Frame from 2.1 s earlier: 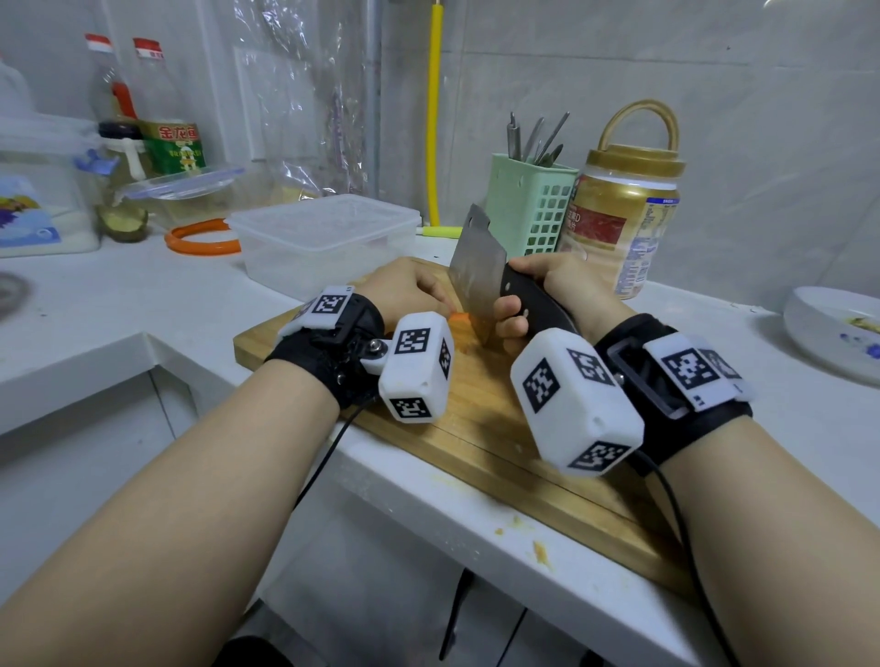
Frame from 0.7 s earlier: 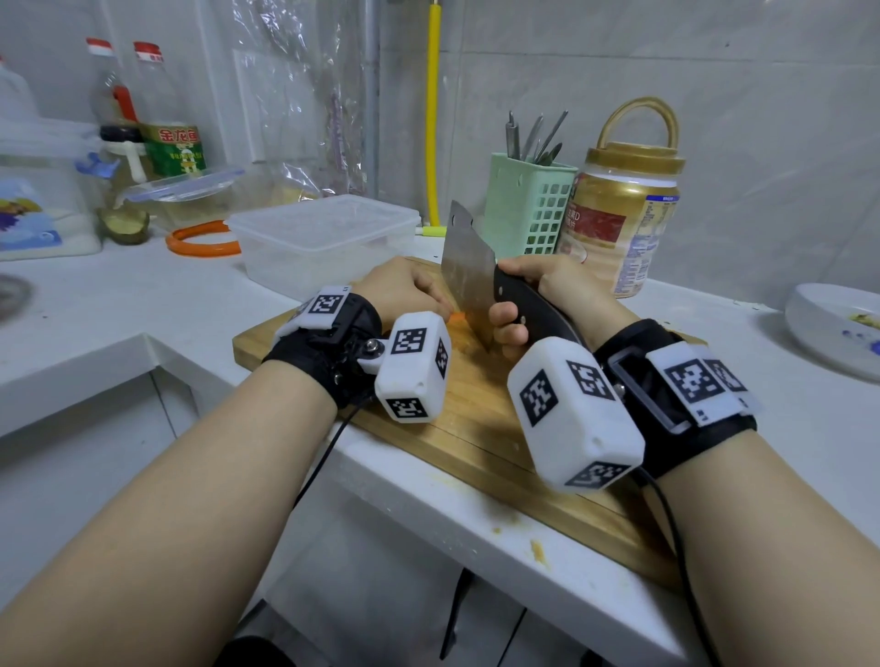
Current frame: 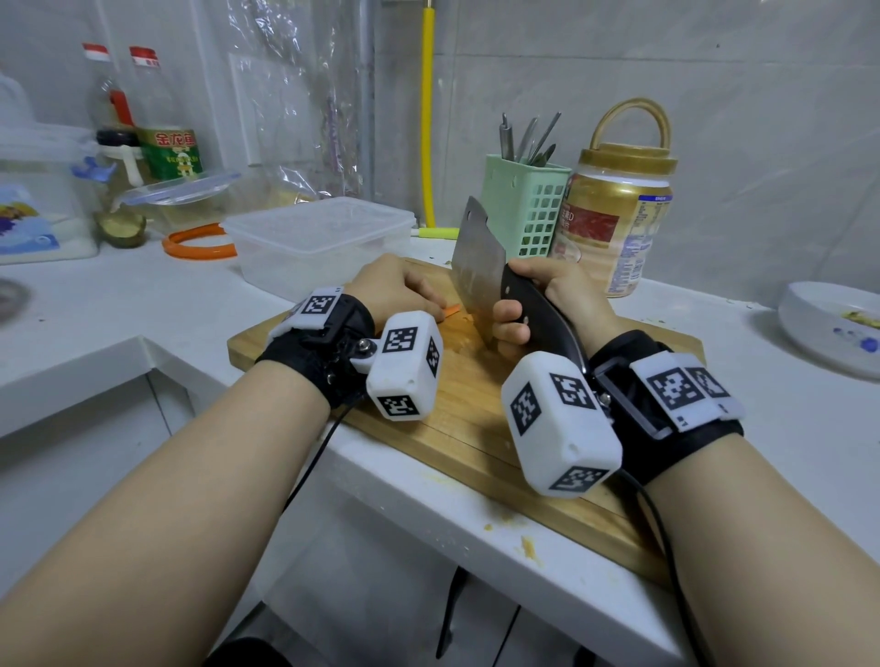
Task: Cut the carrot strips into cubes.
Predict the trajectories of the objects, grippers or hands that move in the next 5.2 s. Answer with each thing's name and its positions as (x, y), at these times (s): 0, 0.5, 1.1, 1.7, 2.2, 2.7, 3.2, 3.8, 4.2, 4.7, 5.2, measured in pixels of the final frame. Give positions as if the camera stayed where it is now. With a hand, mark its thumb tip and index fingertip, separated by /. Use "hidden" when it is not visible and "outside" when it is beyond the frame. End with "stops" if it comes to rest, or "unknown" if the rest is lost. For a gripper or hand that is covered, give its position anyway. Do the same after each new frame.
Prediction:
cleaver with black handle: (490, 272) (481, 273) (476, 276) (502, 266) (484, 274) (476, 274) (482, 268) (471, 275) (477, 273) stops
right hand: (499, 267)/(500, 291) (496, 268)/(497, 294) (487, 266)/(490, 290) (512, 260)/(514, 287) (496, 268)/(497, 294) (484, 269)/(483, 292) (497, 264)/(499, 293) (480, 266)/(485, 288) (483, 268)/(483, 292) stops

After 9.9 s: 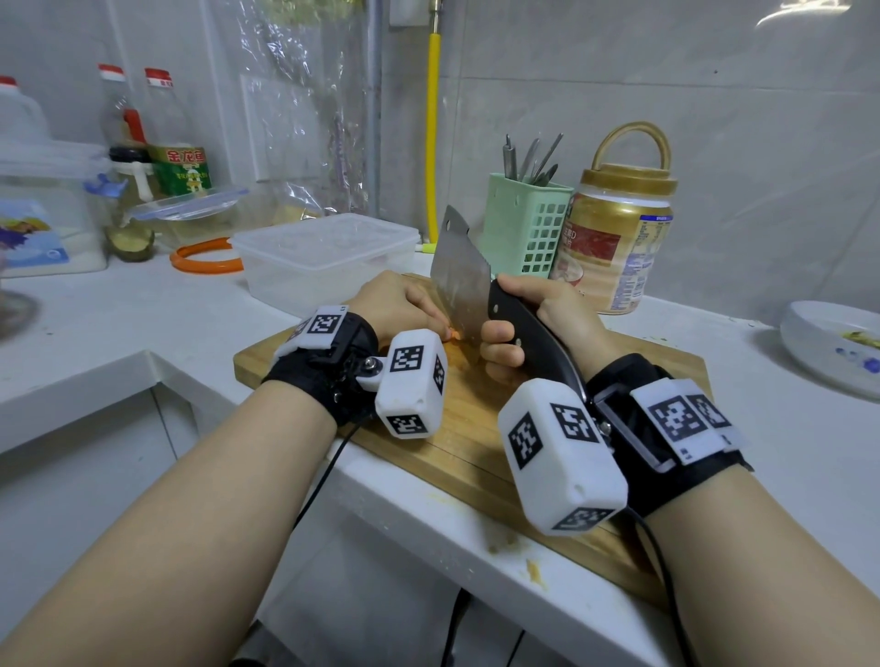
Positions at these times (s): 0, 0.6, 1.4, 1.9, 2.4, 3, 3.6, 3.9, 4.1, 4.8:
cleaver with black handle: (477, 286) (474, 288) (470, 289) (475, 292) (471, 285) (469, 292) (493, 279) (524, 270) (553, 264) (656, 251)
thin carrot strips: (452, 334) (451, 336) (449, 336) (449, 334) (447, 334) (448, 338) (454, 333) (476, 335) (476, 335) hidden
left hand: (452, 340)/(448, 331) (451, 339)/(450, 331) (448, 339)/(452, 332) (452, 340)/(448, 331) (446, 340)/(450, 329) (444, 338)/(447, 330) (450, 334)/(448, 323) (454, 326)/(459, 314) (462, 315)/(470, 307) (599, 336)/(569, 342)
right hand: (492, 283)/(495, 310) (490, 282)/(489, 314) (483, 285)/(480, 311) (484, 288)/(480, 312) (485, 283)/(484, 312) (484, 286)/(475, 312) (510, 274)/(516, 304) (545, 264)/(542, 294) (573, 259)/(563, 283) (679, 252)/(673, 269)

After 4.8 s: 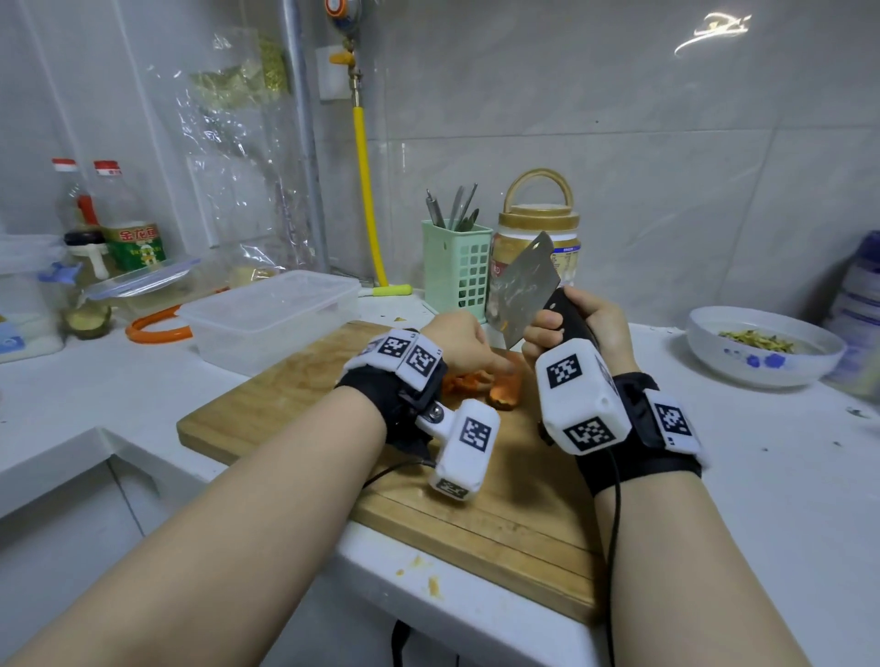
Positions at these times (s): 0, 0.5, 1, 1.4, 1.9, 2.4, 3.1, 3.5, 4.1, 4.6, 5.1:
cleaver with black handle: (535, 290) (537, 289) (417, 324) (405, 355) (436, 343) (408, 337) (391, 337) (392, 339) (374, 333) (370, 330) (369, 327)
long carrot piece: (505, 384) (487, 356) (340, 320) (351, 353) (384, 384) (385, 384) (373, 382) (370, 378) (366, 377) (367, 372) (365, 365)
left hand: (509, 364)/(482, 374) (489, 372)/(464, 362) (356, 326)/(334, 343) (362, 355)/(341, 372) (378, 369)/(375, 379) (380, 368)/(369, 383) (376, 380)/(370, 392) (372, 381)/(367, 389) (366, 378)/(355, 381) (375, 377)/(369, 378) (365, 383)/(358, 380)
right hand: (556, 288)/(547, 305) (557, 287)/(551, 309) (441, 315)/(441, 343) (425, 340)/(420, 367) (451, 334)/(442, 355) (427, 328)/(422, 355) (405, 330)/(399, 350) (412, 335)/(405, 345) (394, 326)/(389, 343) (397, 337)/(385, 342) (391, 323)/(390, 332)

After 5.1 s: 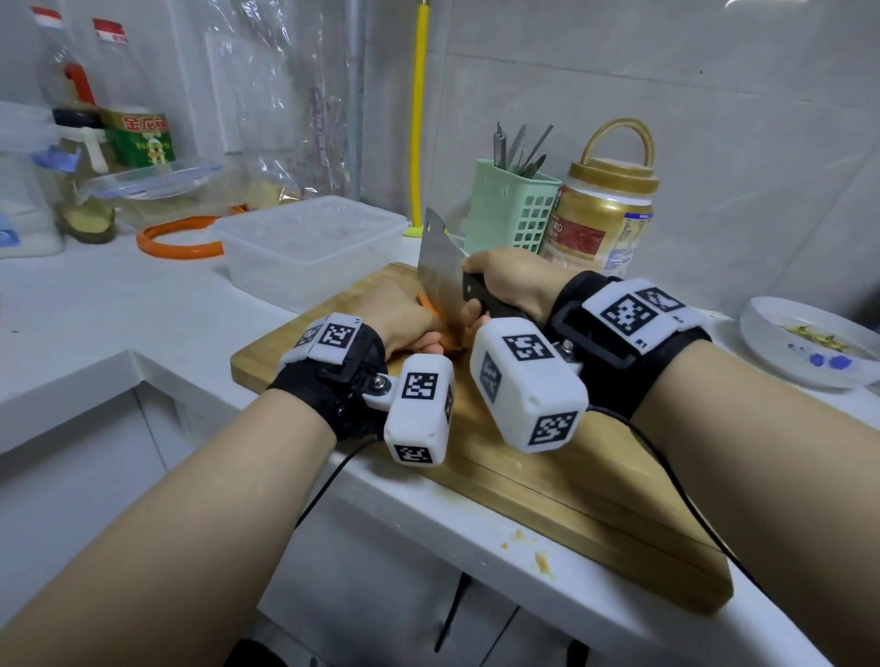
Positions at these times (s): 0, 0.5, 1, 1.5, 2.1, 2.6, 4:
cleaver with black handle: (451, 275) (443, 271) (459, 288) (468, 284) (457, 282) (440, 280) (426, 267)
left hand: (428, 334)/(429, 331) (438, 330)/(446, 330) (454, 333)/(446, 327) (428, 332)/(433, 322) (438, 323)/(440, 318) (444, 321)/(438, 322) (426, 322)/(430, 321)
right hand: (473, 273)/(477, 284) (454, 264)/(457, 278) (472, 281)/(475, 292) (480, 277)/(482, 304) (470, 277)/(472, 299) (458, 281)/(458, 301) (431, 266)/(435, 280)

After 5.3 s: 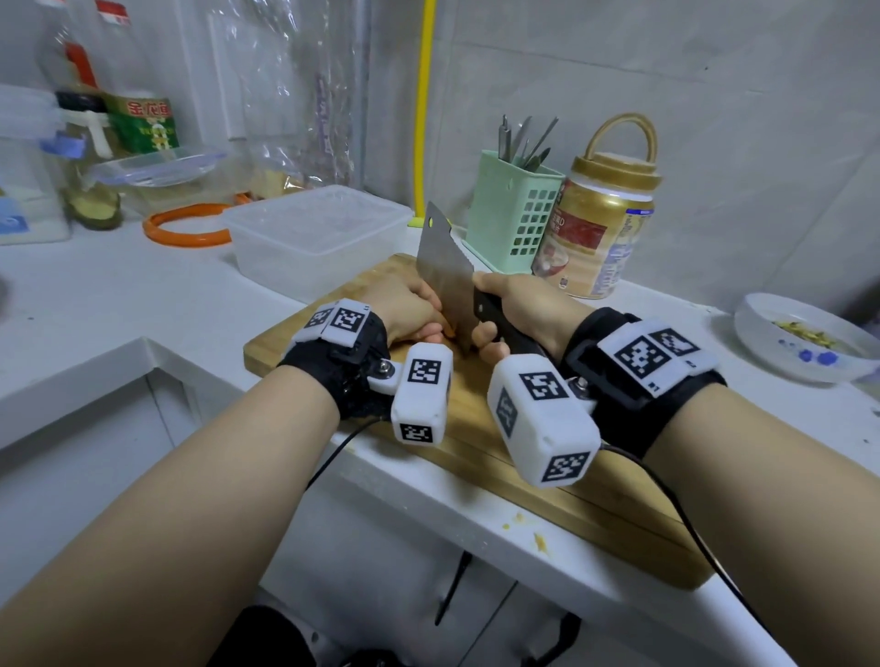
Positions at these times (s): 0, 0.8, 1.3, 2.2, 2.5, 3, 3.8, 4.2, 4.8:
cleaver with black handle: (459, 282) (513, 264) (523, 280) (545, 279) (550, 277) (539, 281) (536, 300) (526, 302) (520, 303)
long carrot piece: (445, 323) (449, 315) (459, 316) (450, 288) stops
tapered carrot strip: hidden (468, 327) (468, 327) (468, 327) (464, 333) (426, 322) (446, 320) (450, 332) (448, 333)
left hand: (435, 326)/(439, 311) (446, 307)/(437, 320) (455, 325)/(446, 324) (453, 295)/(418, 291) (489, 340)/(458, 325) (399, 335)/(401, 325) (430, 322)/(429, 320) (435, 333)/(440, 329) (435, 333)/(441, 324)
right hand: (472, 279)/(478, 305) (523, 255)/(517, 283) (528, 272)/(519, 296) (543, 270)/(553, 306) (548, 268)/(546, 301) (553, 277)/(541, 292) (551, 288)/(541, 306) (535, 285)/(537, 308) (532, 288)/(535, 308)

